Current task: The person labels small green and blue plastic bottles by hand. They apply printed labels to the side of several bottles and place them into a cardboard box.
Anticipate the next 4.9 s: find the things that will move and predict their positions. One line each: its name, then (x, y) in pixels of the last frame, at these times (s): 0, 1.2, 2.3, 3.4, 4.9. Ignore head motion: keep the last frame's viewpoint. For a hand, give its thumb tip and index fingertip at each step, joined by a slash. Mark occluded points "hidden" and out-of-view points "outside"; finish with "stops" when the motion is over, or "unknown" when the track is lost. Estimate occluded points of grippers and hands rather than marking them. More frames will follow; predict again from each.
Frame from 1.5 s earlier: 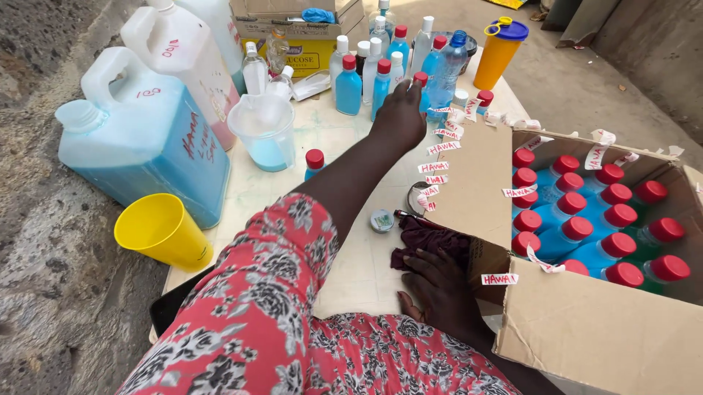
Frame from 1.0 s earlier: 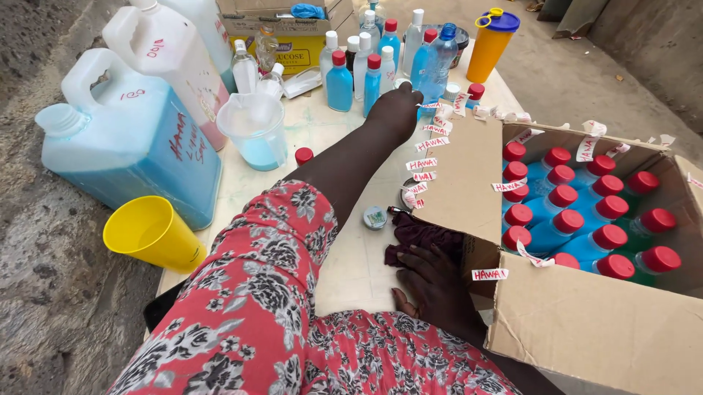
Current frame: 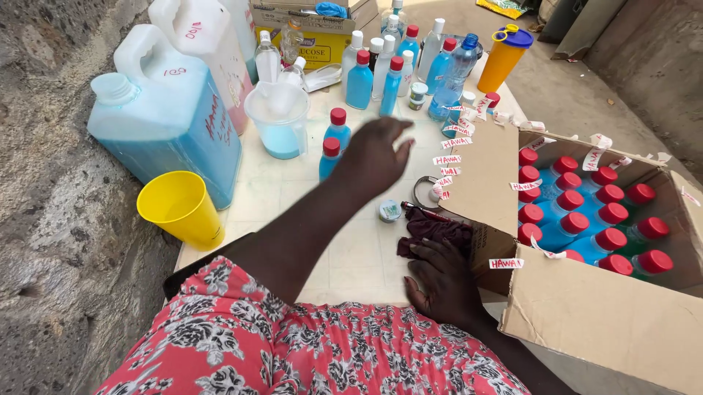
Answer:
blue bottle with red cap: (489, 106) (489, 106) (488, 102) (376, 153) (364, 158)
blue bottle with red cap: (391, 87) (391, 87) (391, 87) (391, 87) (371, 97)
left hand: (408, 142)/(409, 127) (371, 214)/(352, 172) (339, 189)/(311, 160) stops
right hand: (407, 277)/(412, 269) (394, 232)/(391, 227) (449, 95)/(475, 86) (377, 135)/(385, 110) (377, 86)/(369, 73)

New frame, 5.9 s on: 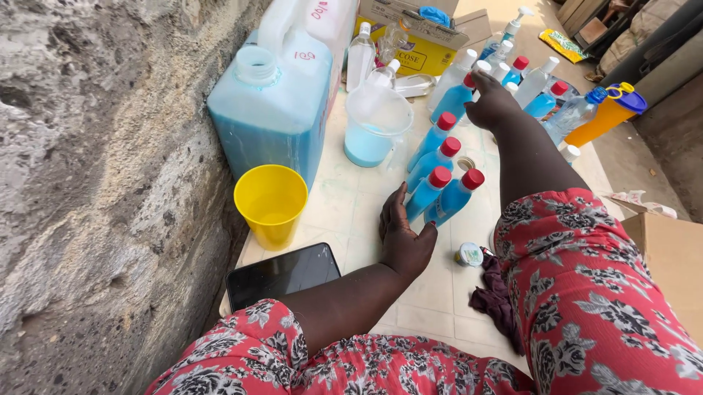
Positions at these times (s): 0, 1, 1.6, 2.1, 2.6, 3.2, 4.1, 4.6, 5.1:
blue bottle with red cap: (453, 102) (476, 198) (489, 202) (489, 202) (489, 202) (489, 202) (489, 202) (509, 241) (518, 325)
small round white-lidded jar: (470, 255) (470, 255) (470, 255) (459, 262) (438, 258) (407, 251) stops
cardboard box: (670, 263) (670, 263) (670, 263) (670, 263) (670, 263) outside outside stops
left hand: (429, 224)/(404, 184) (429, 222)/(409, 182) (469, 263)/(486, 235) (451, 265)/(473, 249) (441, 245)/(445, 223) outside (510, 195)/(529, 174) (517, 230)/(516, 212) (564, 324)/(543, 300)
right hand: (470, 104)/(474, 66) (495, 175)/(499, 171) (495, 297)/(504, 277) (485, 325)/(485, 319) (486, 325)/(488, 320) (469, 325)/(474, 321) (485, 327)/(489, 324) (489, 329)/(491, 327) (485, 333)/(500, 306)

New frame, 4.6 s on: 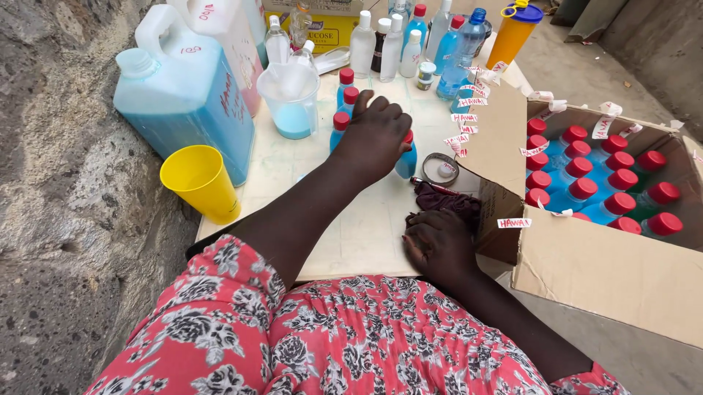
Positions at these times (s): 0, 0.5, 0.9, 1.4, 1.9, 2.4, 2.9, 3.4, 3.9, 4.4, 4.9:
blue bottle with red cap: (406, 159) (410, 219) (406, 206) (401, 191) (408, 224) (406, 226) (405, 225) (407, 223) (400, 224) (399, 229) (445, 323)
white HAWAI label: (514, 223) (514, 223) (514, 223) (507, 217) (421, 210) (416, 225) (411, 223) (410, 219) (404, 225) (402, 234) hidden
left hand: (407, 147)/(399, 132) (419, 197)/(404, 185) (473, 209)/(467, 187) (508, 214)/(502, 215) (418, 207)/(410, 212) (408, 223)/(401, 232) (395, 225)/(395, 227) (391, 227)/(396, 225) (393, 223)/(388, 181) (386, 220)/(393, 197) (377, 216)/(392, 212)
right hand: (403, 236)/(408, 235) (394, 237)/(398, 210) (414, 230)/(412, 205) (419, 224)/(425, 196) (422, 217)/(410, 205) (424, 218)/(407, 207) (416, 218)/(404, 207) (417, 216)/(404, 206) (415, 221)/(401, 206) (405, 236)/(405, 209) (460, 350)/(436, 285)

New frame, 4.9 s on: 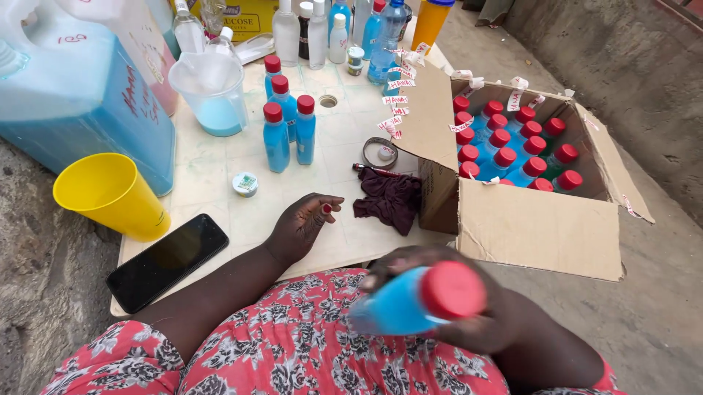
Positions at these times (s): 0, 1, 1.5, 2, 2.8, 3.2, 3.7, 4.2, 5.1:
blue bottle with red cap: (409, 302) (514, 162) (594, 147) (629, 153) (578, 177) (572, 176) (574, 176) (525, 134) (402, 205)
cardboard box: (518, 170) (518, 170) (498, 147) (489, 131) (493, 138) (496, 142) (492, 144) (492, 152) (497, 166)
white HAWAI label: hidden hidden hidden (636, 168) (579, 186) (569, 187) (569, 187) (521, 150) hidden
green bottle with red cap: (560, 158) (560, 158) (560, 158) (560, 158) (560, 158) (560, 158) (560, 158) (556, 153) (550, 145)
left hand: (328, 207)/(342, 201) (401, 242)/(412, 225) (462, 200)/(489, 182) (466, 197)/(485, 177) (467, 199)/(487, 179) (463, 204)/(489, 179) (464, 202)/(488, 178) (473, 208)/(494, 170) (395, 232)/(396, 187)
right hand: (427, 325)/(396, 266) (516, 177)/(524, 157) (595, 153)/(625, 131) (645, 164)/(684, 144) (581, 179)/(600, 162) (571, 178)/(603, 175) (582, 182)/(607, 177) (538, 153)/(560, 116) (541, 136)/(561, 132)

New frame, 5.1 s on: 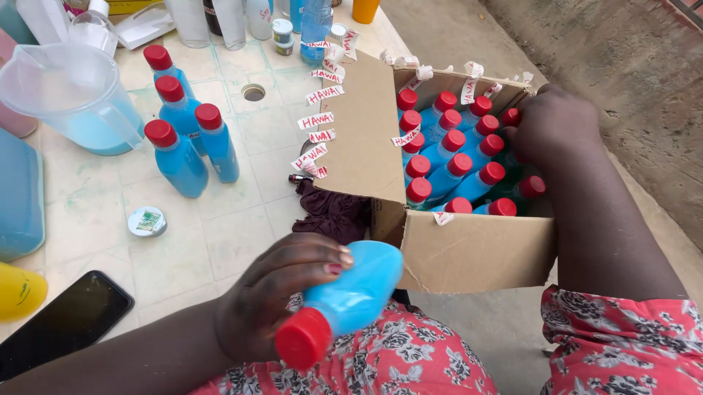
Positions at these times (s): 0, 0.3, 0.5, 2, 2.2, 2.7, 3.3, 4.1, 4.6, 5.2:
blue bottle with red cap: (346, 294) (287, 261) (292, 261) (286, 250) (285, 252) (282, 254) (283, 257) (558, 193) (548, 210) (539, 205)
green bottle with red cap: (526, 189) (526, 189) (526, 189) (526, 189) (526, 189) (523, 172) (519, 169) hidden hidden (526, 181)
left hand: (340, 330)/(336, 272) (278, 276)/(281, 246) (280, 273)/(286, 246) (276, 263)/(280, 235) (277, 265)/(281, 236) (274, 270)/(278, 239) (275, 275)/(274, 239) (554, 201)/(575, 183) (531, 196)/(546, 208) (473, 258)/(519, 235)
right hand: (505, 132)/(525, 125) (519, 125)/(519, 115) (510, 128)/(517, 121) (525, 149)/(525, 142) (524, 157)/(541, 136) (516, 181)/(527, 167) (513, 182)/(525, 158) (529, 181)/(542, 172) (524, 183)/(523, 159) (531, 152)/(543, 152)

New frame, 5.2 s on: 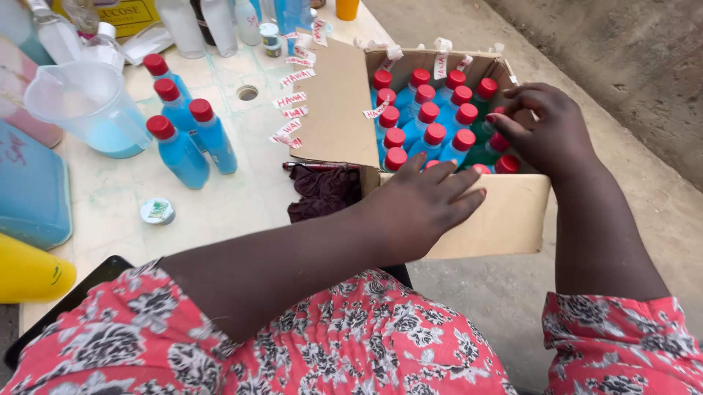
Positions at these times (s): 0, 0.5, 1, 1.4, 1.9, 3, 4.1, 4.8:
blue bottle with red cap: (214, 139) (214, 139) (214, 139) (208, 132) (236, 179) (250, 196) (280, 207) (272, 225)
blue bottle with red cap: (181, 155) (181, 155) (181, 155) (171, 149) (185, 148) (175, 182) (217, 194) hidden
white HAWAI label: (290, 100) (290, 100) (290, 100) (290, 100) (290, 100) (290, 100) (290, 100) (312, 117)
left hand: (440, 218)/(478, 192) (210, 201)/(172, 175) (193, 165)/(125, 137) (197, 167)/(143, 138) (196, 165)/(163, 137) (195, 195)/(162, 176) (257, 208)/(250, 181) (291, 117)/(286, 129)
right hand: (494, 118)/(506, 116) (330, 263)/(328, 252) (243, 240)/(241, 214) (200, 159)/(222, 116) (235, 195)/(233, 174) (260, 209)/(258, 184) (276, 233)/(286, 185) (281, 233)/(254, 202)

